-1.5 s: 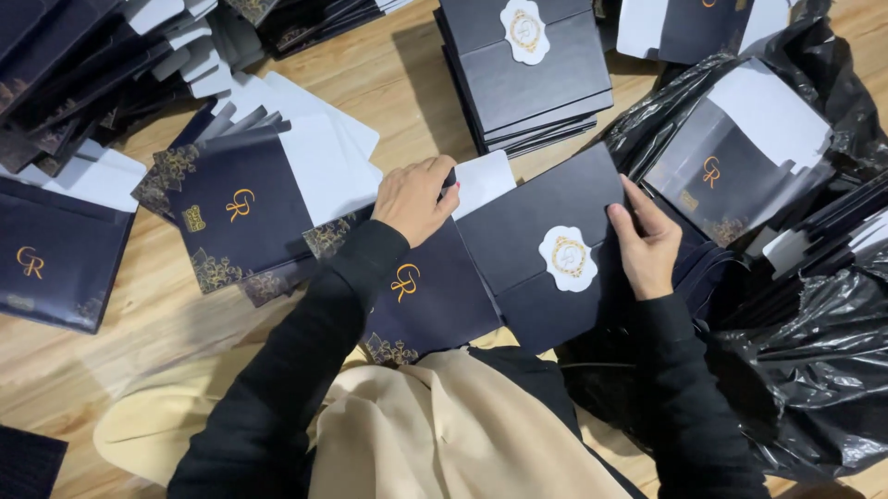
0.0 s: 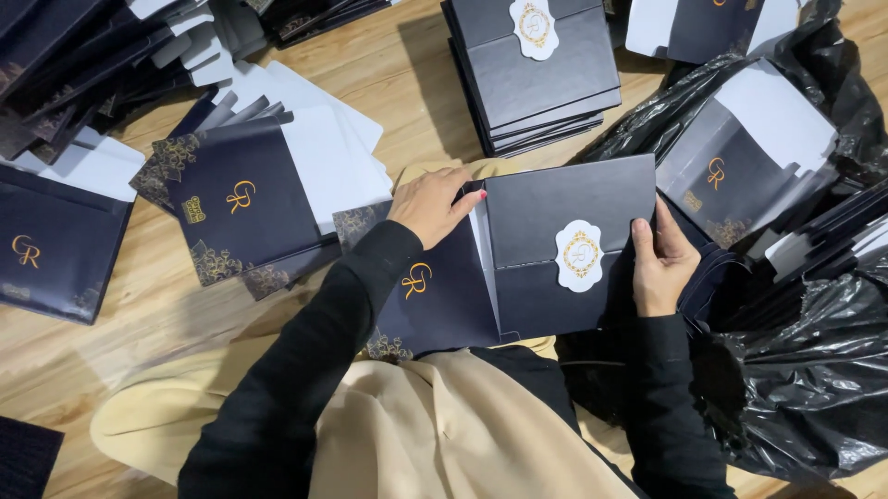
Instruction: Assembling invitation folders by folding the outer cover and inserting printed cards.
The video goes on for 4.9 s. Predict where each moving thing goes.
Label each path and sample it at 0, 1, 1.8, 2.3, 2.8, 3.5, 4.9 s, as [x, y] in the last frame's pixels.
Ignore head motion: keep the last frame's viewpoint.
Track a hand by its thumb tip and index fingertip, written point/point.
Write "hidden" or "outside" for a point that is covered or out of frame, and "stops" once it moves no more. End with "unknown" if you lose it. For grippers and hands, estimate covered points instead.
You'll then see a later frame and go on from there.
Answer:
dark gatefold card with white seal: [572, 249] [518, 257] [505, 262] [505, 278] [503, 293] [505, 266] [550, 218]
navy envelope with gold monogram: [427, 280] [386, 288] [377, 289] [383, 299] [383, 308] [374, 292] [422, 256]
left hand: [481, 192]/[468, 187] [430, 199]/[425, 199] [426, 200]/[423, 194] [434, 217]/[433, 209] [435, 229]/[432, 221] [441, 205]/[436, 193] [402, 246]/[365, 207]
right hand: [638, 219]/[658, 193] [543, 187]/[561, 162] [448, 211]/[454, 184] [444, 233]/[453, 203] [442, 248]/[451, 220] [541, 234]/[588, 205] [592, 188]/[621, 148]

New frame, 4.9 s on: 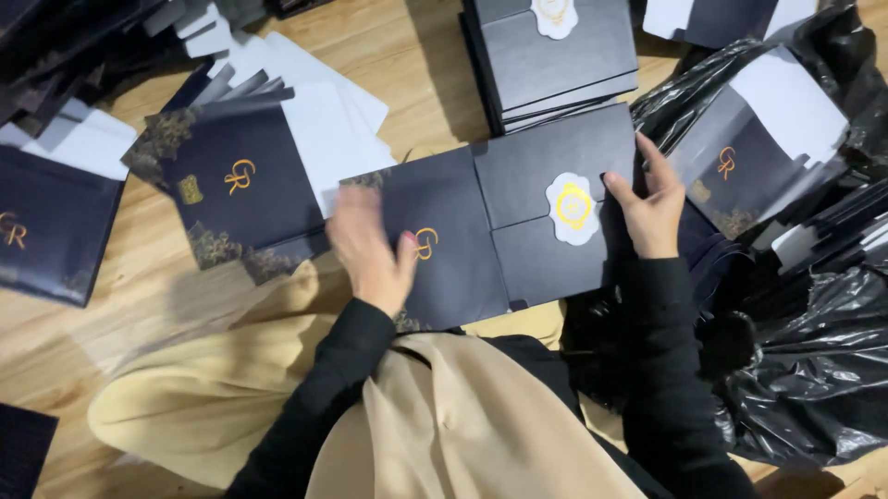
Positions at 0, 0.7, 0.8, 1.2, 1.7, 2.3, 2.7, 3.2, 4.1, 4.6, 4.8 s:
dark gatefold card with white seal: [562, 205] [562, 209] [561, 209] [553, 217] [554, 221] [541, 237] [529, 251] [498, 239] hidden hidden hidden
navy envelope with gold monogram: [433, 243] [435, 248] [435, 246] [435, 254] [424, 261] [413, 271] [405, 262] [394, 254] [350, 244] [46, 255] [30, 238]
left hand: [412, 232]/[375, 191] [434, 210]/[487, 178] [433, 194]/[482, 170] [504, 179]/[468, 158] [474, 174]/[469, 161] [462, 190]/[472, 166] [465, 198]/[472, 143] [328, 233]/[326, 227] [307, 268]/[295, 254] outside [87, 242]/outside
right hand: [608, 175]/[640, 135] [607, 181]/[641, 141] [606, 181]/[638, 141] [598, 185]/[629, 146] [596, 193]/[633, 152] [582, 215]/[619, 167] [579, 231]/[610, 195] [540, 221]/[574, 173] [378, 227]/[388, 175] [345, 198]/[346, 156] [453, 103]/[469, 75]

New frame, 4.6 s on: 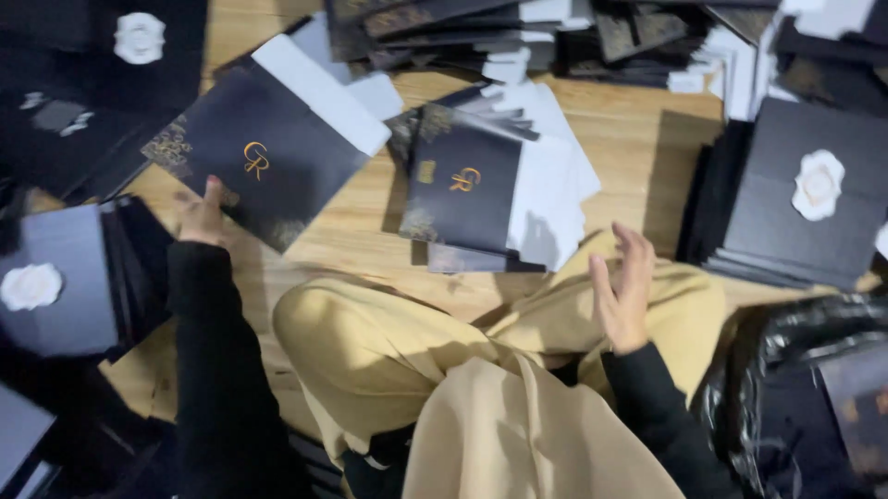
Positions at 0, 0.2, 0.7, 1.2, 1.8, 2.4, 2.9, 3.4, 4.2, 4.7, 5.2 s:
navy envelope with gold monogram: [271, 150] [294, 145] stops
dark gatefold card with white seal: [816, 187] [816, 187] [788, 181] [708, 262] [659, 307] [658, 304] [757, 229] [725, 342] [687, 368] [677, 367] [711, 345]
navy envelope with gold monogram: [483, 183] [483, 183] [483, 183] [483, 183] [489, 181] [432, 209] [505, 239] [542, 319] [531, 323] [532, 317] [555, 285]
left hand: [212, 180]/[178, 190] [328, 164]/[270, 140] [675, 210]/[657, 191] [634, 251]/[608, 260] [461, 208]/[522, 187] [446, 216]/[473, 178] [522, 246]/[526, 230] [566, 347]/[577, 328] [573, 321]/[590, 326] [586, 352]/[596, 326] [620, 295]/[626, 303]
right hand: [594, 255]/[616, 224] [706, 221]/[733, 207] [793, 226]/[883, 215] [772, 226]/[780, 227] [712, 265]/[730, 274] [719, 264]/[725, 274] [860, 235]/[864, 234] [838, 341]/outside [760, 358]/[815, 339] [656, 288]/[664, 276] [702, 258]/[703, 252]

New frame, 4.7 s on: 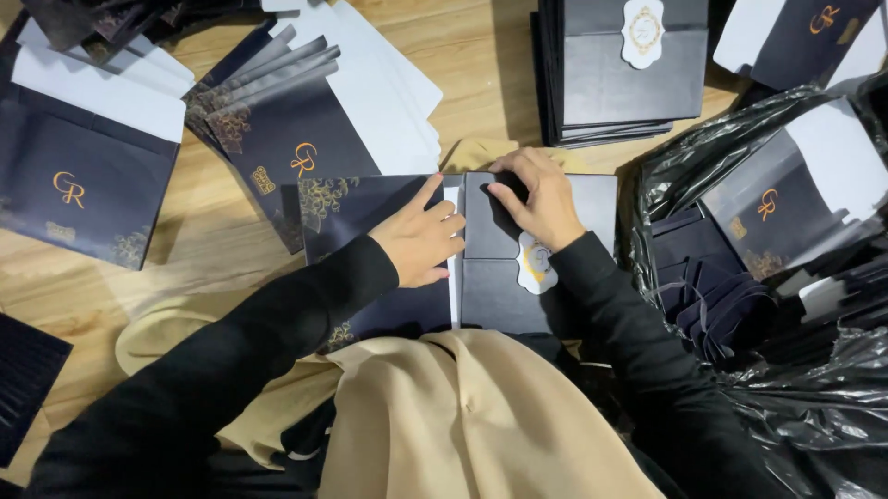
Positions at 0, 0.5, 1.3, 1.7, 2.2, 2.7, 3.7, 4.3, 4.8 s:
dark gatefold card with white seal: [537, 255] [554, 223] [569, 219] [575, 214] [572, 233] [569, 261] [570, 272] [570, 293] [570, 304]
navy envelope with gold monogram: [382, 261] [395, 220] [411, 233] [411, 231] [413, 241] [416, 257] [421, 261] [422, 275] [425, 283]
left hand: [448, 274]/[452, 245] [462, 205]/[472, 212] [470, 209]/[480, 213] [469, 208]/[480, 214] [462, 215]/[483, 217] [475, 246]/[489, 232] [490, 195]/[488, 191] [495, 213]/[488, 200] [501, 220]/[492, 205]
right hand: [488, 186]/[492, 171] [510, 140]/[511, 133] [506, 145]/[515, 143] [525, 129]/[532, 129] [511, 157]/[521, 155] [514, 186]/[518, 176] [515, 193]/[516, 183] [514, 213]/[516, 204] [514, 223]/[515, 214]

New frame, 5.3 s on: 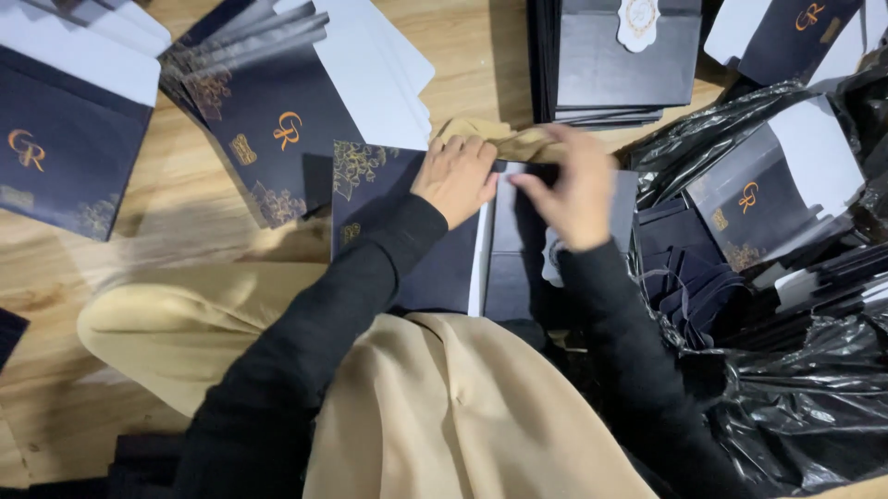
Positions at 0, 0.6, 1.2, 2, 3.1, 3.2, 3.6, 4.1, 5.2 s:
dark gatefold card with white seal: [558, 249] [539, 237] [523, 214] [550, 182] [600, 204] [602, 197] [599, 198] [586, 209] [531, 207]
navy envelope with gold monogram: [409, 233] [387, 230] [367, 220] [367, 205] [455, 216] [456, 215] [466, 213] [445, 230] [431, 224]
left hand: [497, 177]/[489, 156] [485, 167]/[478, 157] [307, 185]/[308, 199] [294, 186]/[301, 174] [391, 195]/[386, 186] [391, 194]/[389, 186] [463, 207]/[450, 150] [492, 217]/[522, 206] [376, 198]/[364, 214]
right hand: [505, 172]/[547, 124] [560, 223]/[604, 197] [560, 192]/[590, 167] [603, 146]/[638, 104] [659, 172]/[686, 147] [662, 167]/[690, 139] [655, 167]/[680, 141] [639, 170]/[662, 146] [552, 191]/[578, 168]

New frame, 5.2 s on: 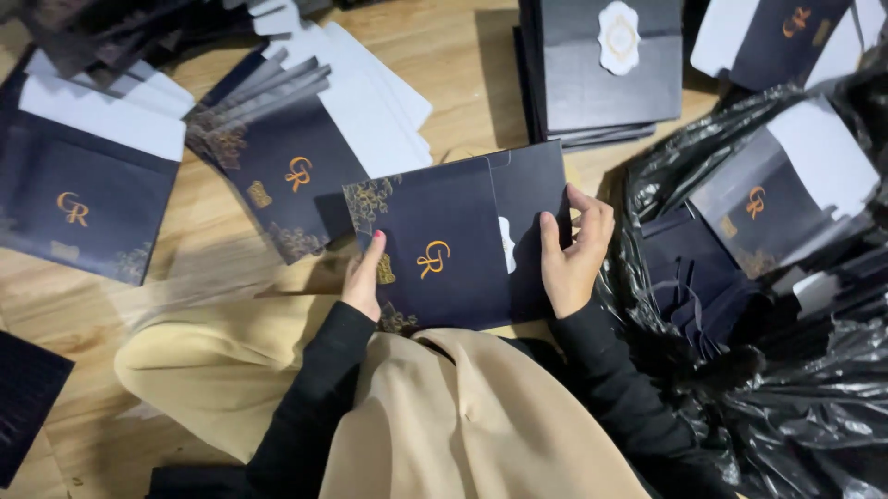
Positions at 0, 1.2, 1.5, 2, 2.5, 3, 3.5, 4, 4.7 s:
navy envelope with gold monogram: [437, 249] [82, 195] stops
dark gatefold card with white seal: [615, 44] [615, 44] [607, 60] [545, 54] [497, 215] [457, 302] [446, 293] [466, 254] [488, 226]
left hand: [381, 229]/[373, 244] outside [348, 155]/[332, 129] [510, 94]/[485, 93] [372, 257]/[372, 205] [402, 302]/[394, 291] [400, 284]/[372, 280] [397, 189]/[415, 197] [309, 220]/[343, 174]
right hand: [547, 212]/[569, 189] [601, 123]/[617, 105] [628, 89]/[689, 68] [578, 90]/[627, 45] [567, 206]/[553, 186] [505, 297]/[526, 247] [496, 296]/[518, 246] [471, 212]/[498, 195] [495, 186]/[521, 194]

